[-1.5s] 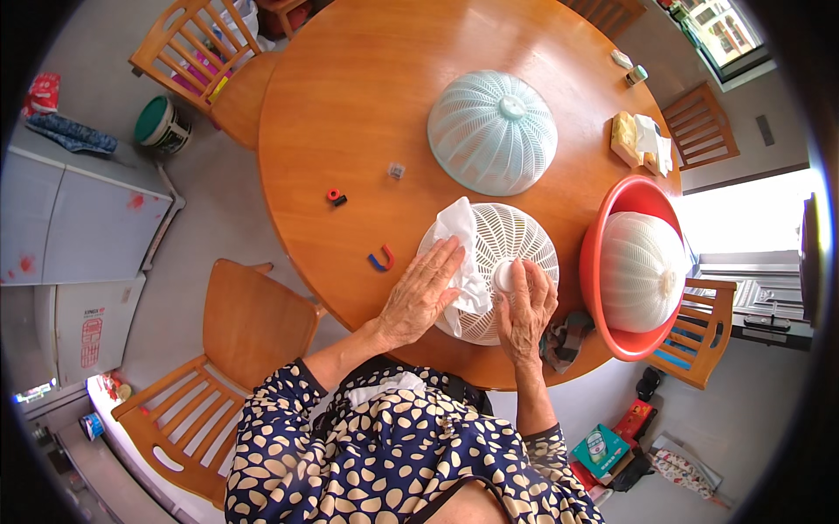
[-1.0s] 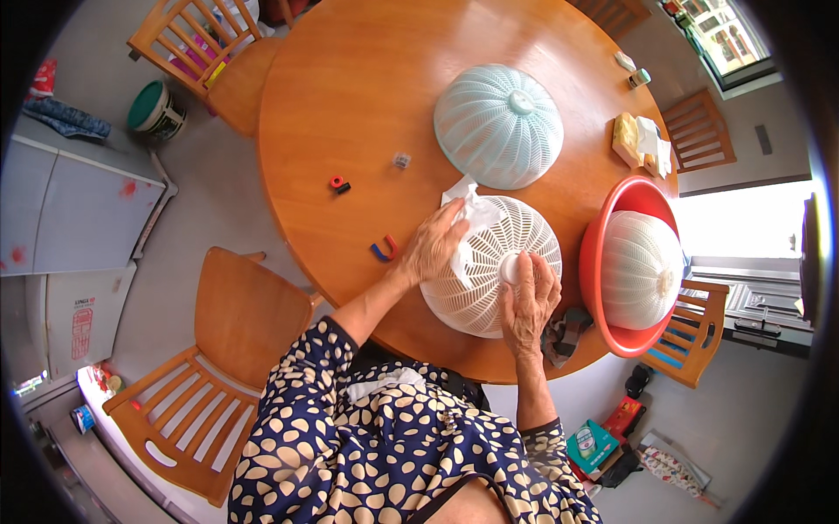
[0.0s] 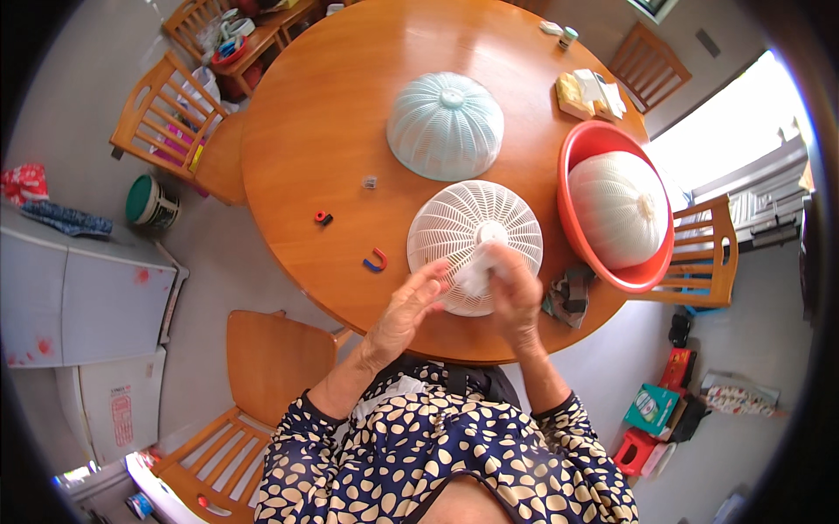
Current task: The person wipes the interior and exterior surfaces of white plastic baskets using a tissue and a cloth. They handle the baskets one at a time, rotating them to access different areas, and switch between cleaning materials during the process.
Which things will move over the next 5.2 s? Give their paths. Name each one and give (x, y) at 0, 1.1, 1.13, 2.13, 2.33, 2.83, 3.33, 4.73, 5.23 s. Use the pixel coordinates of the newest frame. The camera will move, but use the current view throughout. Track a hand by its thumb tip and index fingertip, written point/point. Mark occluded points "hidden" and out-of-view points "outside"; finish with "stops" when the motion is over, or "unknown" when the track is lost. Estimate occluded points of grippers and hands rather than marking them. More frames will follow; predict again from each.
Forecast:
white slotted plastic basket: (475, 246) (475, 246) (475, 246) (474, 250) (475, 253) (450, 244) (511, 217) (452, 252) (457, 257)
white tissue: (475, 272) (501, 283) (502, 282) (525, 226) (510, 249) (508, 267) (524, 257) (437, 294) (417, 250)
left hand: (431, 281)/(441, 259) (474, 277)/(485, 263) (475, 277)/(485, 263) (482, 257)/(481, 228) (478, 258)/(481, 231) (455, 264)/(458, 236) (427, 245)/(401, 219) (410, 292)/(385, 250) (407, 294)/(394, 257)
right hand: (491, 275)/(490, 246) (519, 292)/(526, 277) (522, 291)/(529, 274) (521, 245)/(524, 228) (514, 263)/(517, 248) (514, 266)/(509, 257) (522, 279)/(535, 264) (448, 305)/(446, 305) (422, 267)/(419, 260)

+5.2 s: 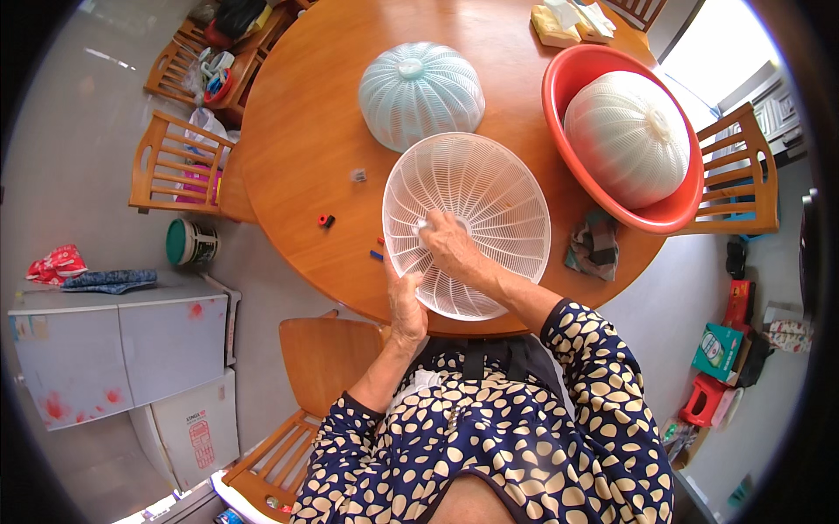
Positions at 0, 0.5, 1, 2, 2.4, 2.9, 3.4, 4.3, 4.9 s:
white slotted plastic basket: (465, 227) (447, 210) (429, 189) (410, 39) (418, 75) (417, 91) stops
translucent white plastic basket: (627, 139) (627, 139) (627, 139) (627, 139) (627, 139) (627, 139) (627, 139) (645, 127) (663, 102)
white tissue: (423, 228) (462, 291) (497, 260) stops
left hand: (415, 276)/(401, 241) (383, 257)/(397, 238) (350, 246)/(378, 220) (360, 83)/(333, 72) (379, 76)/(360, 84) (385, 90)/(363, 101) (420, 76)/(387, 56) (636, 147)/(583, 84) (627, 124)/(558, 52)
right hand: (431, 244)/(428, 238) (487, 285)/(467, 279) (512, 244)/(539, 187) (482, 64)/(519, 34) (466, 67)/(488, 63) (460, 81)/(478, 85) (506, 99)/(527, 87) (693, 148)/(692, 153) (722, 145)/(721, 127)

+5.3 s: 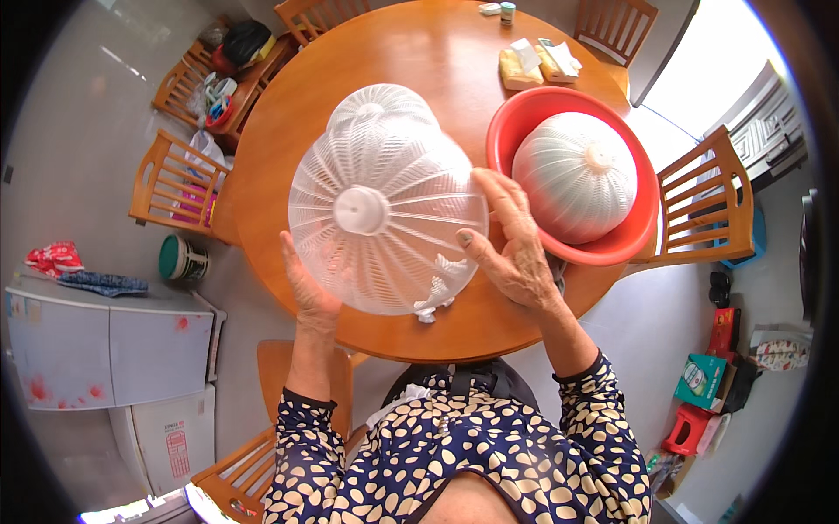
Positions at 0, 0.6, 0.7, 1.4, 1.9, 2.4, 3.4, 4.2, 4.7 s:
translucent white plastic basket: (388, 215) (392, 270) (410, 275) (426, 276) (431, 277) (434, 277) (437, 280) stops
white tissue: (433, 301) (480, 285) (509, 271) (448, 278) (393, 237) (489, 249) (438, 224) (473, 259) (393, 238)
left hand: (283, 235)/(319, 211) (309, 268)/(336, 259) (332, 266)/(351, 262) (439, 316)/(412, 261) (448, 324)/(425, 269) (449, 329)/(425, 271) (450, 337)/(437, 280) (450, 335)/(442, 293) (455, 337)/(445, 295)
right hand: (463, 239)/(480, 176) (492, 289)/(491, 279) (520, 276)/(522, 265) (463, 289)/(459, 276) (412, 238)/(410, 230) (502, 255)/(501, 251) (453, 237)/(447, 226) (489, 269)/(483, 256) (414, 240)/(406, 235)

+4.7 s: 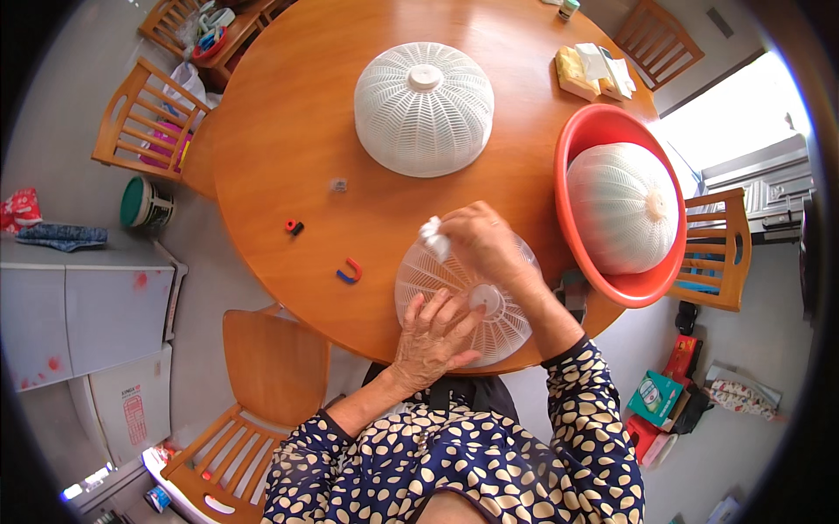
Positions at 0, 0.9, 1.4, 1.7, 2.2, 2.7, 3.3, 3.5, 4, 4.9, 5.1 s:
translucent white plastic basket: (467, 296) (470, 293) (475, 295) (479, 297) (477, 298) (474, 291) (468, 264) (467, 290) stops
white tissue: (434, 237) (458, 249) (516, 283) (508, 319) (535, 282) (521, 310) (523, 290) (491, 296) (487, 280) (460, 264) (496, 245)
left hand: (478, 355)/(481, 312) (480, 352)/(484, 308) (479, 352)/(470, 296) (473, 349)/(476, 290) (474, 334)/(488, 283) (471, 279)/(464, 261) (443, 273)/(444, 263) (445, 302)/(438, 299) (454, 303)/(439, 307) (463, 312)/(458, 301) (460, 311)/(457, 303)
right hand: (452, 240)/(443, 232) (476, 255)/(470, 248) (520, 297)/(524, 291) (506, 336)/(513, 331) (537, 297)/(541, 295) (517, 325)/(521, 319) (522, 305)/(530, 294) (504, 305)/(509, 294) (497, 286)/(501, 279) (476, 278)/(476, 272) (512, 259)/(513, 253)

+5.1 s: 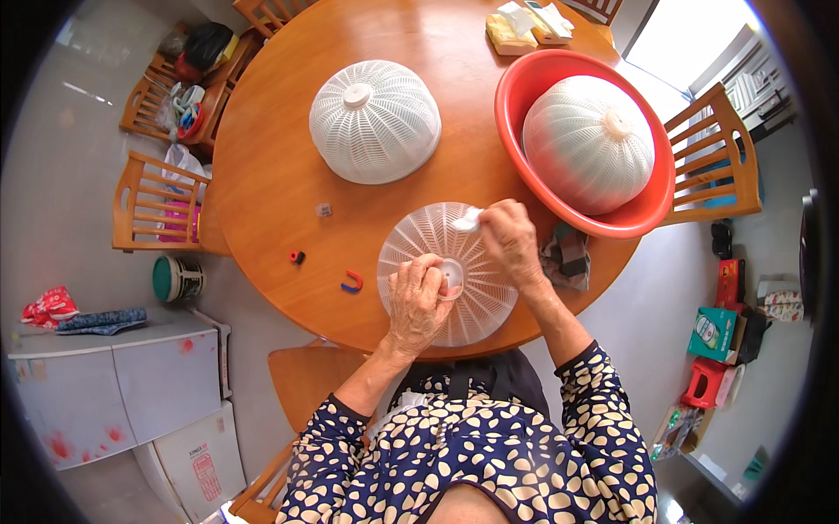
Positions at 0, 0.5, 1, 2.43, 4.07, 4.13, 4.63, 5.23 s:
translucent white plastic basket: (448, 274) (450, 274) (433, 257) (445, 263) (442, 252) stops
white tissue: (467, 220) (471, 295) (491, 263) (441, 301) (481, 198) (466, 195) (461, 180) (464, 180)
left hand: (452, 291)/(443, 283) (444, 292)/(440, 286) (431, 264)/(418, 266) (445, 266)/(432, 260) (457, 263)/(446, 251) stops
right hand: (486, 228)/(484, 222) (481, 312)/(479, 300) (506, 271)/(506, 266) (456, 326)/(449, 315) (489, 219)/(484, 203) (477, 212)/(472, 195) (469, 176)/(465, 174) (481, 189)/(473, 183)

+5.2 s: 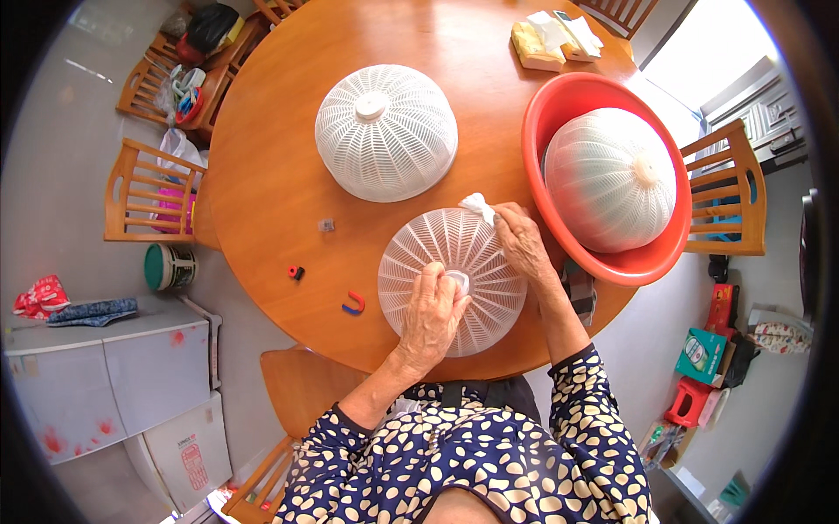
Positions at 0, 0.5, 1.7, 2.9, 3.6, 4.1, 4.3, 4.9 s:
translucent white plastic basket: (452, 280) (453, 281) (439, 289) (462, 310) (473, 302) (472, 300) stops
white tissue: (478, 207) (519, 252) (388, 362) (451, 288) (439, 253) (405, 320) (454, 241) (388, 308)
left hand: (467, 301)/(455, 291) (463, 296)/(450, 285) (382, 320)/(356, 270) (387, 332)/(375, 289) (400, 338)/(390, 292) (400, 333)/(387, 292) (402, 337)/(382, 291) (402, 339)/(386, 290)
right hand: (495, 218)/(488, 210) (525, 262)/(520, 253) (408, 365)/(400, 359) (463, 294)/(460, 286) (444, 271)/(438, 258) (411, 333)/(410, 323) (459, 244)/(461, 243) (391, 309)/(388, 306)

